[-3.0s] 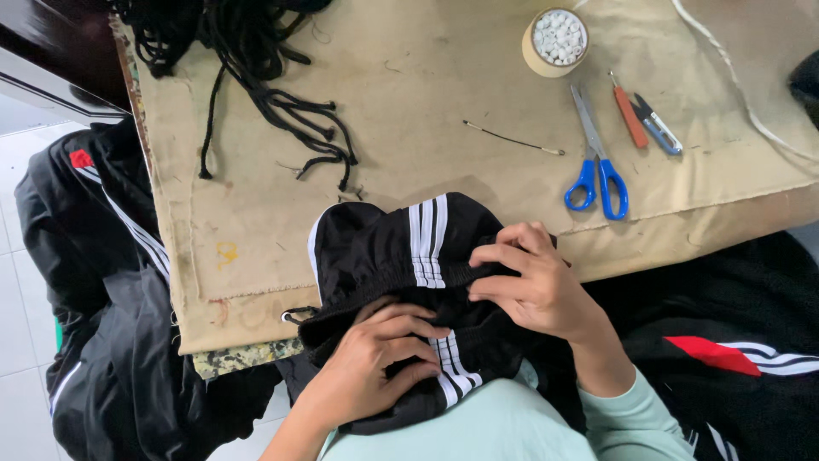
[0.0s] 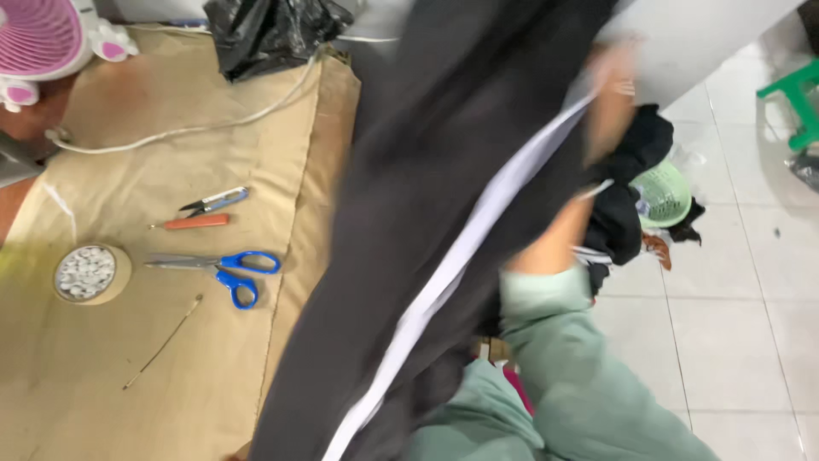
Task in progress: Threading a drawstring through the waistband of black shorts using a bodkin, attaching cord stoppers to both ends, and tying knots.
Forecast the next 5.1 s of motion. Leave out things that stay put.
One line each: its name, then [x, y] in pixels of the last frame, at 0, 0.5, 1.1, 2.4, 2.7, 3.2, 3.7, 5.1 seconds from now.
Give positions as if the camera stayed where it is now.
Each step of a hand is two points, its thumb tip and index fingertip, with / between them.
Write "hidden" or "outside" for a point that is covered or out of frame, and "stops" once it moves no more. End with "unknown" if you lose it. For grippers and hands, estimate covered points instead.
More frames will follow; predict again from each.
black track pants with white stripes: [448, 230] [486, 253] [484, 207] hidden hidden hidden hidden [373, 266]

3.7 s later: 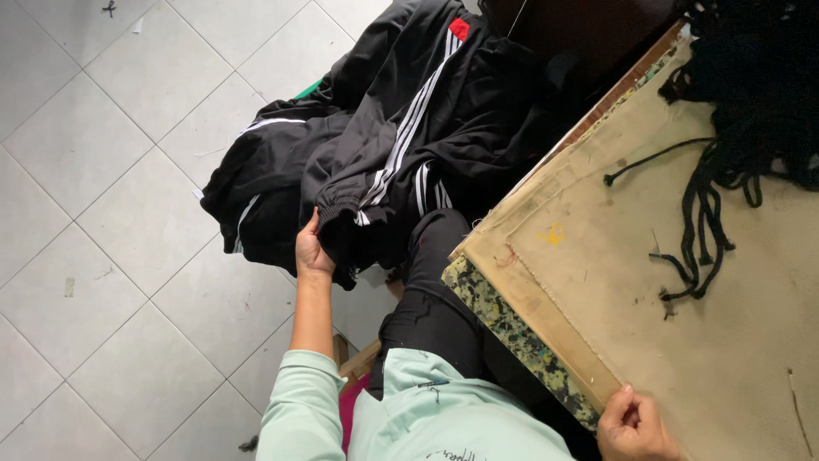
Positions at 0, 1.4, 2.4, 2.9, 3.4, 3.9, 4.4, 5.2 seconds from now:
black track pants with white stripes: [390, 154] [702, 254] [674, 272] [638, 282] [657, 294] [648, 288] [650, 287] [661, 310]
right hand: [637, 391]/[625, 415] [665, 419]/[654, 436] [754, 460]/[741, 453] [754, 437]/[723, 408] outside/[760, 436] outside outside outside

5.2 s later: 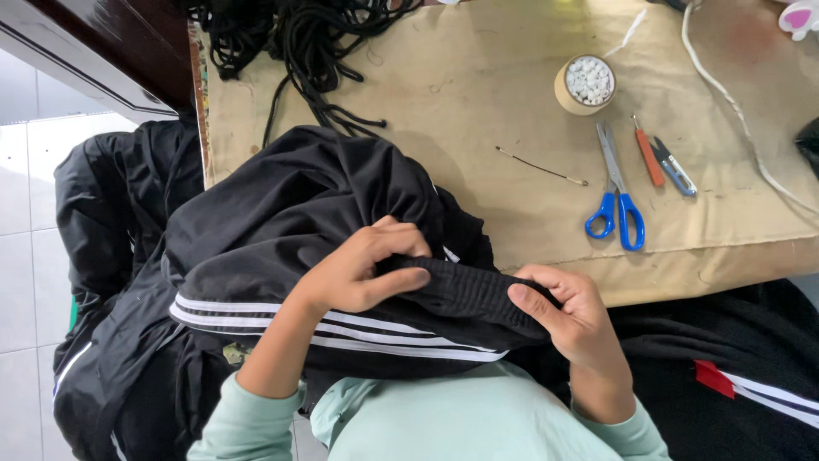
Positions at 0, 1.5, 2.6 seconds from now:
black track pants with white stripes: [326, 256] [327, 280] [346, 234]
thin wire bodkin: [540, 168] [540, 168] [560, 150]
left hand: [431, 278]/[423, 284] [443, 351]/[445, 355] outside
right hand: [516, 291]/[511, 314] [610, 296]/[619, 278] [575, 189]/[572, 194]

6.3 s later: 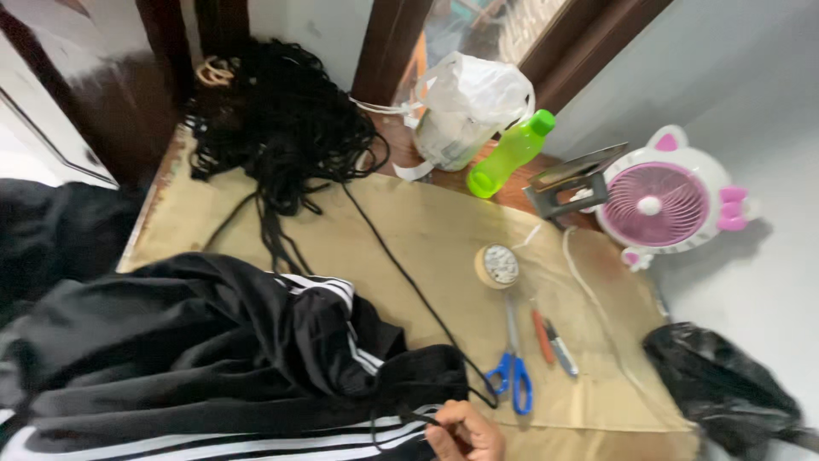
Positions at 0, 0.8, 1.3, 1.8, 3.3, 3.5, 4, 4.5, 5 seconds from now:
thin wire bodkin: hidden [381, 422] [393, 434] [362, 443] hidden hidden hidden hidden hidden
black drawstring cord: [416, 288] [419, 301] [423, 302] [420, 300] [407, 301] [397, 291] [387, 281] [391, 287] [404, 300]
blue and silver thread snips: [559, 347] [559, 347] [559, 347] [559, 347] [559, 347] [559, 347] [573, 350] [438, 377] [397, 387]
right hand: [433, 435]/[439, 434] [403, 446]/[409, 444] [404, 412]/[395, 419] [358, 459]/[352, 459] [531, 348]/[538, 346] [561, 341]/[571, 338] [570, 355]/[584, 365] [430, 390]/[441, 372] [382, 383]/[375, 386]

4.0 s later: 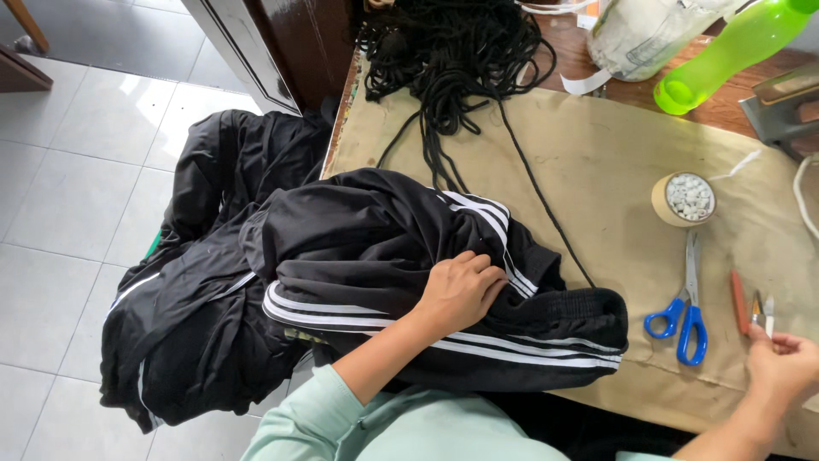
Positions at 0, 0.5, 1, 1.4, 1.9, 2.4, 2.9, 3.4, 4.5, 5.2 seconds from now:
thin wire bodkin: hidden hidden hidden hidden hidden hidden hidden [524, 376] [522, 345] [513, 345]
black drawstring cord: [548, 207] [556, 212] [569, 227] [571, 226] [577, 227] [567, 227] [546, 222] stops
blue and silver thread snips: [764, 318] [602, 308] [566, 306] [545, 305] [540, 309] [661, 279] [637, 282] stops
left hand: [506, 286]/[503, 286] [500, 282]/[499, 284] [490, 279]/[493, 284] [492, 283]/[495, 288] [494, 287]/[498, 291] [414, 305]/[411, 304] [497, 349]/[499, 356] [523, 393]/[519, 392] [505, 353]/[510, 344] [501, 349]/[500, 347]
right hand: [756, 323]/[775, 338] [581, 321]/[593, 307] [536, 303]/[527, 305] [519, 323]/[530, 321] [519, 320]/[526, 325] [647, 285]/[664, 286] [554, 361]/[558, 346] [527, 384]/[529, 387] [528, 351]/[528, 351] [516, 351]/[515, 352]

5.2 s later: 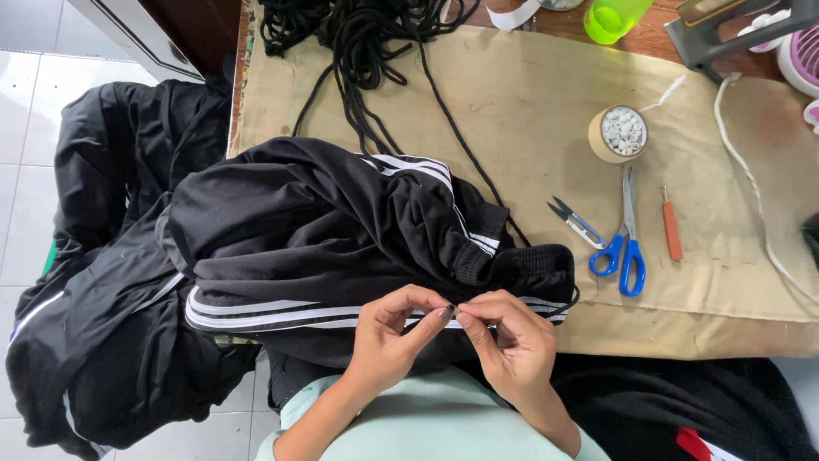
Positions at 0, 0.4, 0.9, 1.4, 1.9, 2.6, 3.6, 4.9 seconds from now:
thin wire bodkin: [461, 315] [460, 318] [460, 323] [460, 326] [456, 330] [455, 327] [473, 372] [486, 337]
left hand: [449, 320]/[448, 318] [448, 324]/[446, 325] [451, 327]/[449, 330] [451, 329]/[451, 332] [447, 328]/[448, 331] [449, 330]/[451, 334] [451, 325]/[451, 333] [466, 339]/[479, 329]
right hand: [465, 321]/[463, 321] [463, 326]/[461, 326] [462, 329]/[460, 328] [462, 329]/[462, 330] [460, 333]/[462, 336] [458, 333]/[462, 336] [483, 305]/[479, 314] [505, 340]/[483, 337]

